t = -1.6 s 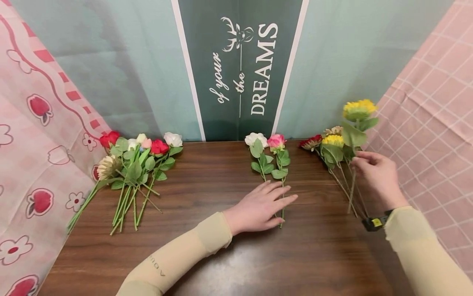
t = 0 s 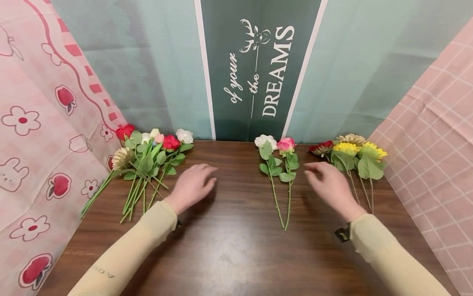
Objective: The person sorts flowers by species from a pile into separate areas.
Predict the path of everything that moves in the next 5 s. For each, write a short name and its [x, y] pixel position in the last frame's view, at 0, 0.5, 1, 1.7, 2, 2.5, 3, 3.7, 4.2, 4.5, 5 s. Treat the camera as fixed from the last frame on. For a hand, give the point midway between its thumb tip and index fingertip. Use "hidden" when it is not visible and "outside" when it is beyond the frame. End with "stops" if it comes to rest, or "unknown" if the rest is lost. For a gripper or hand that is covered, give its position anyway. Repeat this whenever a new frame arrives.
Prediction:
beige sunflower: [138, 171] [138, 171] [137, 165] [134, 161] [175, 152] [274, 157] [277, 161] [277, 149] [297, 149] [352, 147] [365, 164]
left hand: [219, 174] [145, 167] [142, 178] [143, 170] [178, 162] [267, 171] [275, 183] [275, 186] [291, 195] [316, 219] [335, 240]
right hand: [313, 169] [244, 192] [230, 201] [234, 202] [244, 187] [282, 162] [281, 162] [281, 161] [300, 163] [357, 160] [378, 171]

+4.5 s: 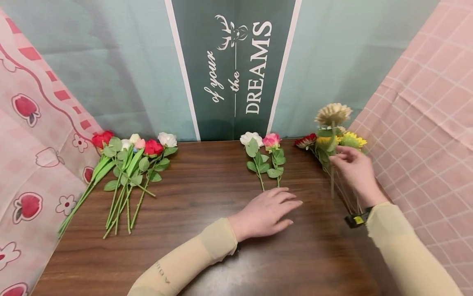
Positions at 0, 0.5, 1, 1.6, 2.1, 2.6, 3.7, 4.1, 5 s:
beige sunflower: [333, 141] [347, 155] stops
red rose: [117, 157] [117, 157] [117, 157] [117, 157] [117, 157] [110, 160] [205, 141] [242, 141] [246, 148]
left hand: [303, 214] [323, 233] [313, 228] [240, 185] [141, 170] [122, 173] [213, 156] [246, 157] [251, 168]
right hand: [339, 153] [360, 161] [357, 160] [301, 164] [239, 192] [220, 205] [250, 181] [249, 194] [257, 186]

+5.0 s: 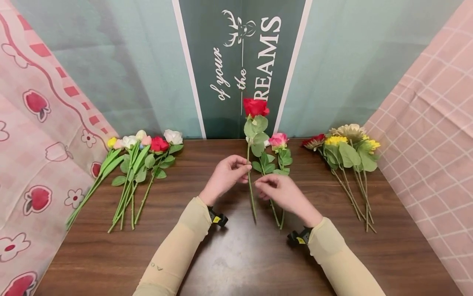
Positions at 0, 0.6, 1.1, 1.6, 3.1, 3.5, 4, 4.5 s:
red rose: [250, 148] [265, 168] stops
pale pink tulip: [101, 173] [101, 173] [101, 173] [101, 173] [112, 167] [171, 153] [264, 157] [282, 155]
left hand: [255, 168] [267, 181] [253, 176] [163, 165] [111, 180] [175, 166] [266, 178] [272, 192]
right hand: [261, 187] [287, 182] [285, 184] [255, 193] [242, 207] [251, 190] [271, 164] [286, 156]

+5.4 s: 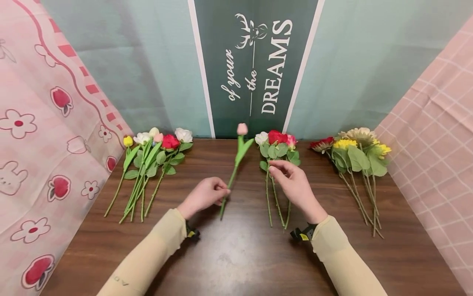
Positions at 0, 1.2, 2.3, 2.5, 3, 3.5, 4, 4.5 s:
pale pink tulip: [236, 167] [224, 168] stops
yellow tulip: [123, 174] [123, 174] [123, 171] [124, 162] [220, 146] [271, 156] [271, 156] [224, 165]
left hand: [233, 194] [152, 175] [116, 193] [121, 188] [219, 178] [267, 191] [269, 189] [227, 187]
right hand: [274, 166] [237, 189] [186, 204] [193, 200] [244, 164] [272, 159] [273, 158] [261, 166]

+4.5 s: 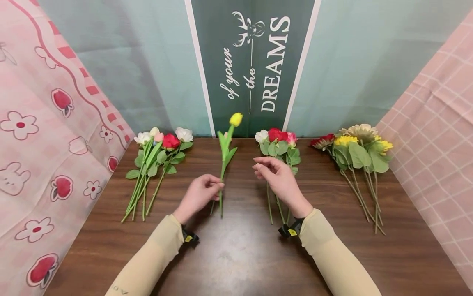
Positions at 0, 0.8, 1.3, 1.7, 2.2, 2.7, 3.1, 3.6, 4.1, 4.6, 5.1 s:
yellow tulip: [223, 164] [209, 169] stops
white tulip: [144, 163] [144, 163] [144, 163] [144, 163] [140, 170] [144, 156] [242, 148] [279, 155] [263, 159] [215, 165] [214, 164]
left hand: [227, 186] [210, 189] [141, 175] [132, 187] [130, 190] [145, 173] [239, 181] [277, 191] [265, 187] [217, 185] [209, 184]
right hand: [260, 165] [248, 175] [207, 189] [166, 202] [177, 199] [227, 177] [260, 162] [282, 154] [278, 153] [254, 171] [245, 181]

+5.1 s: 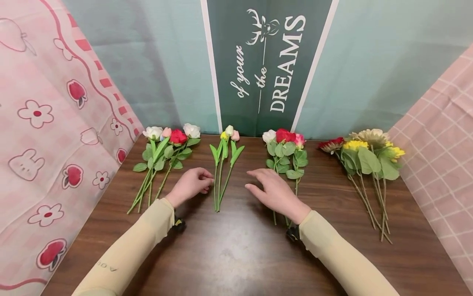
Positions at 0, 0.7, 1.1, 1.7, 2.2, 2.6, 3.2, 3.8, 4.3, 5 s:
pink tulip: [152, 164] [152, 164] [149, 167] [145, 161] [211, 156] [231, 167] stops
left hand: [215, 181] [143, 176] [146, 180] [144, 177] [208, 174] [226, 181] [231, 180] [218, 175] [149, 172] [146, 185]
right hand: [251, 180] [193, 190] [179, 198] [210, 183] [258, 177] [261, 184] [258, 187] [248, 183] [195, 184] [166, 197]

